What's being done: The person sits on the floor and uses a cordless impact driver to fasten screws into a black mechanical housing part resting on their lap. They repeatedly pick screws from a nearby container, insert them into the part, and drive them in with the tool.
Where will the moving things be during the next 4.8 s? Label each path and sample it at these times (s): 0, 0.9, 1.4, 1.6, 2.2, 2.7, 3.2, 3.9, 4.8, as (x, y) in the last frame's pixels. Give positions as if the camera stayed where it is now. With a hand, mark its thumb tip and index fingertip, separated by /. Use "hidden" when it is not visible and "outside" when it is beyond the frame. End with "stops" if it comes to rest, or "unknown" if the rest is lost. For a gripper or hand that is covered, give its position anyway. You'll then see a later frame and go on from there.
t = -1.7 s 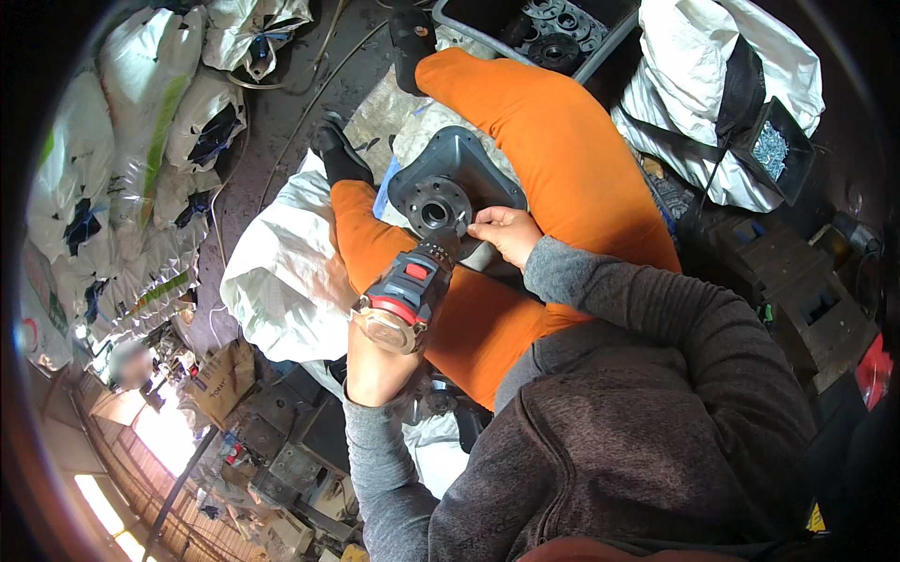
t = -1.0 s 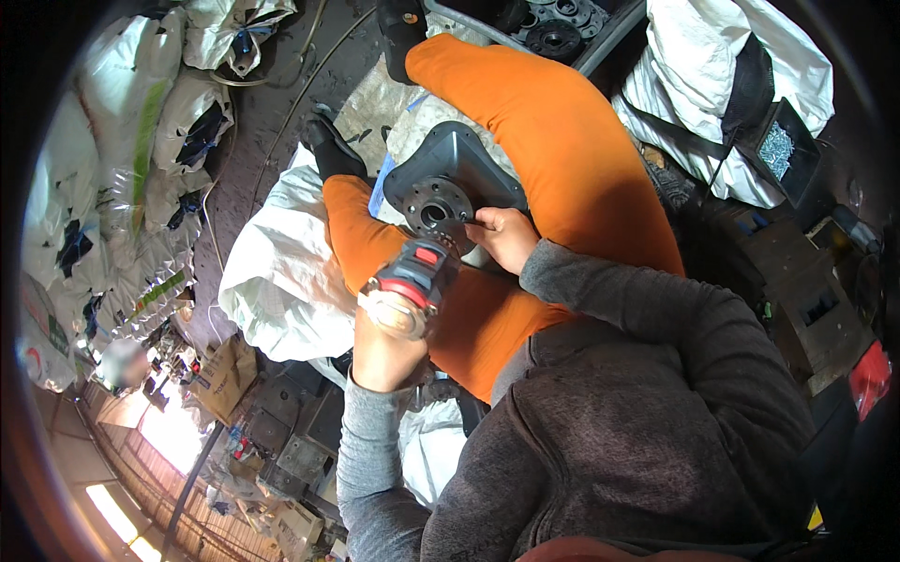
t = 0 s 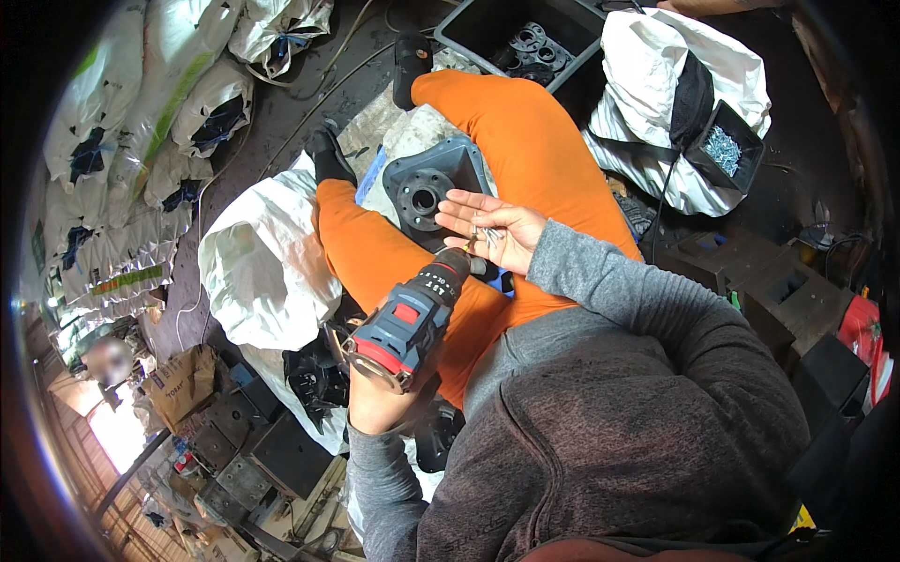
grey and red cordless driver: (411, 320) (409, 324) (365, 268) (369, 245) (383, 240) (397, 222) (449, 340) stops
black horn housing with flange: (439, 188) (439, 188) (439, 188) (435, 184) (438, 181) (434, 179) (374, 185) (366, 354) (369, 353)
left hand: (438, 357)/(428, 329) (429, 342)/(404, 287) (388, 295)/(386, 270) (387, 265)/(387, 247) (386, 271)/(388, 226) (404, 248)/(401, 224) (429, 377)/(376, 336) (363, 362)/(367, 368) (255, 288)/(257, 289)
right hand: (473, 213)/(450, 197) (457, 207)/(444, 195) (471, 196)/(459, 197) (449, 201)/(446, 207) (439, 216)/(441, 222) (440, 207)/(446, 217) (445, 171)/(439, 171) (468, 168)/(454, 159) (519, 117)/(500, 125)

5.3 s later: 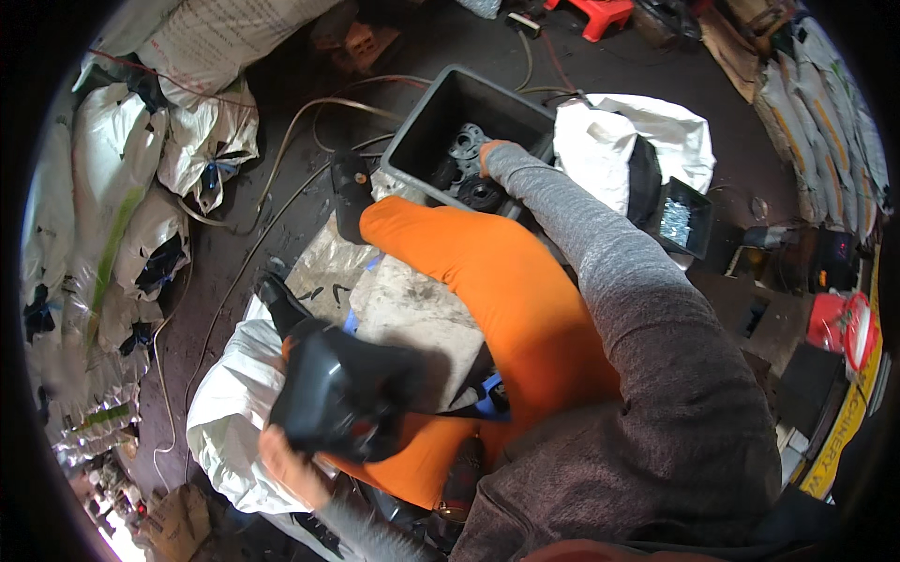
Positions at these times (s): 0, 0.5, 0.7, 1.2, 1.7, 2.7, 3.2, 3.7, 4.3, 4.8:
grey and red cordless driver: (461, 482) (461, 482) (461, 482) (461, 482) (468, 474) (453, 517) (461, 504) (358, 455) (338, 435) (335, 425)
black square horn housing: (349, 393) (412, 345) (412, 345) (412, 345) (412, 345) (412, 345) (412, 345) (405, 343) stops
round black flange with holes: (480, 192) (458, 178) (445, 168) (406, 330) (406, 349) (407, 369) (407, 369) (405, 354) (396, 363) (393, 363)
left hand: (272, 437)/(270, 425) (360, 378)/(342, 362) (368, 418)/(348, 400) (451, 501)/(436, 487) (479, 485)/(450, 467) (478, 510)/(420, 486) (475, 509)/(433, 481) (387, 469)/(371, 452) (369, 457)/(355, 436) (364, 450)/(353, 430)
right hand: (487, 179)/(492, 165) (501, 175)/(504, 161) (457, 163)/(450, 143) (437, 337)/(427, 336) (441, 361)/(430, 358) (464, 376)/(440, 376) (459, 382)/(438, 383) (417, 339)/(428, 343) (406, 349)/(418, 355) (404, 352)/(416, 355)

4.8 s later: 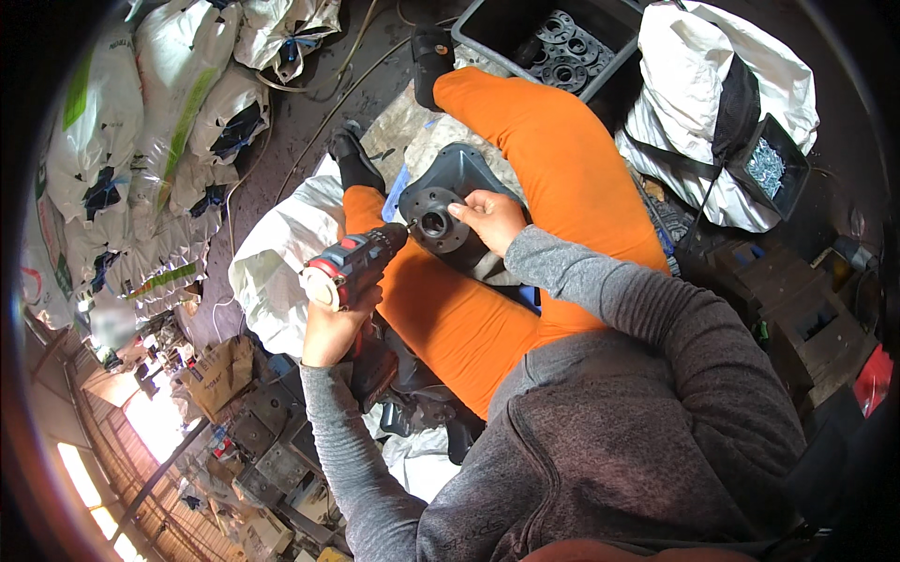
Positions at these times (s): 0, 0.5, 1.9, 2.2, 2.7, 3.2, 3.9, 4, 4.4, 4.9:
grey and red cordless driver: (353, 263) (367, 258) (412, 351) (408, 358) (412, 363) (416, 379) (393, 309) (395, 303) (415, 275) (399, 289)
handful of silver screws: hidden hidden (508, 256) (517, 271) (526, 274) (530, 286) hidden hidden hidden hidden
left hand: (376, 295)/(373, 273) (383, 291)/(378, 266) (437, 368)/(432, 355) (435, 388)/(428, 366) (435, 395)/(430, 375) (437, 397)/(423, 357) (406, 338)/(397, 309) (404, 336)/(397, 306) (392, 308)/(396, 269) (411, 320)/(406, 300)
right hand: (450, 211)/(462, 218) (467, 216)/(482, 220) (485, 219)/(462, 235) (487, 259)/(476, 256) (495, 267)/(487, 270) (498, 287)/(494, 294) (468, 199)/(481, 209) (464, 203)/(480, 211) (459, 205)/(477, 212) (459, 211)/(475, 221)

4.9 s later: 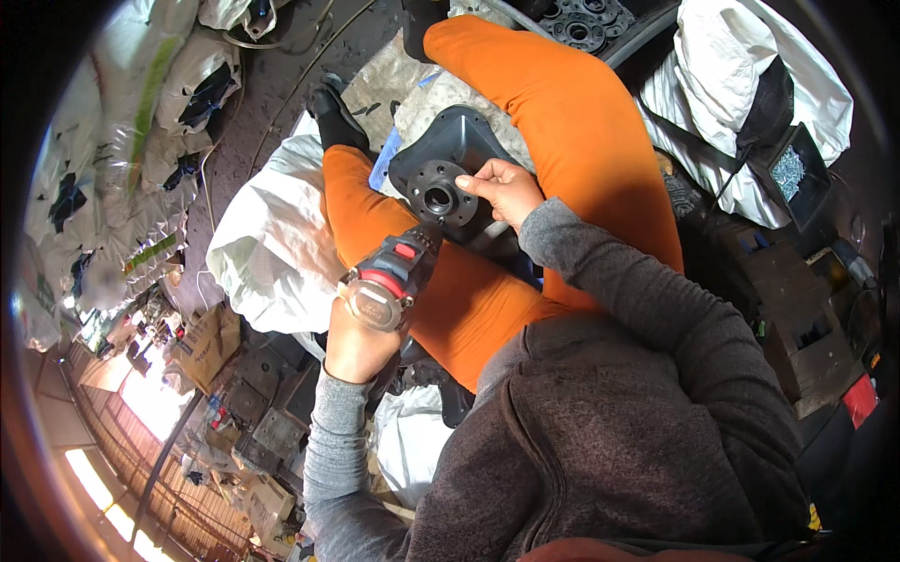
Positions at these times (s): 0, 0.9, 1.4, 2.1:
grey and red cordless driver: (392, 275) (435, 369) (438, 364) (439, 360)
black square horn housing: (453, 169) (452, 197) stops
round black flange with holes: (442, 194) (438, 212) stops
left hand: (406, 308)/(401, 285) (453, 384)/(458, 368) (466, 381)/(464, 367) (456, 381)/(455, 354)
right hand: (457, 180)/(474, 191) (515, 194)/(478, 188) (496, 224)/(474, 187) (490, 221)/(475, 192)

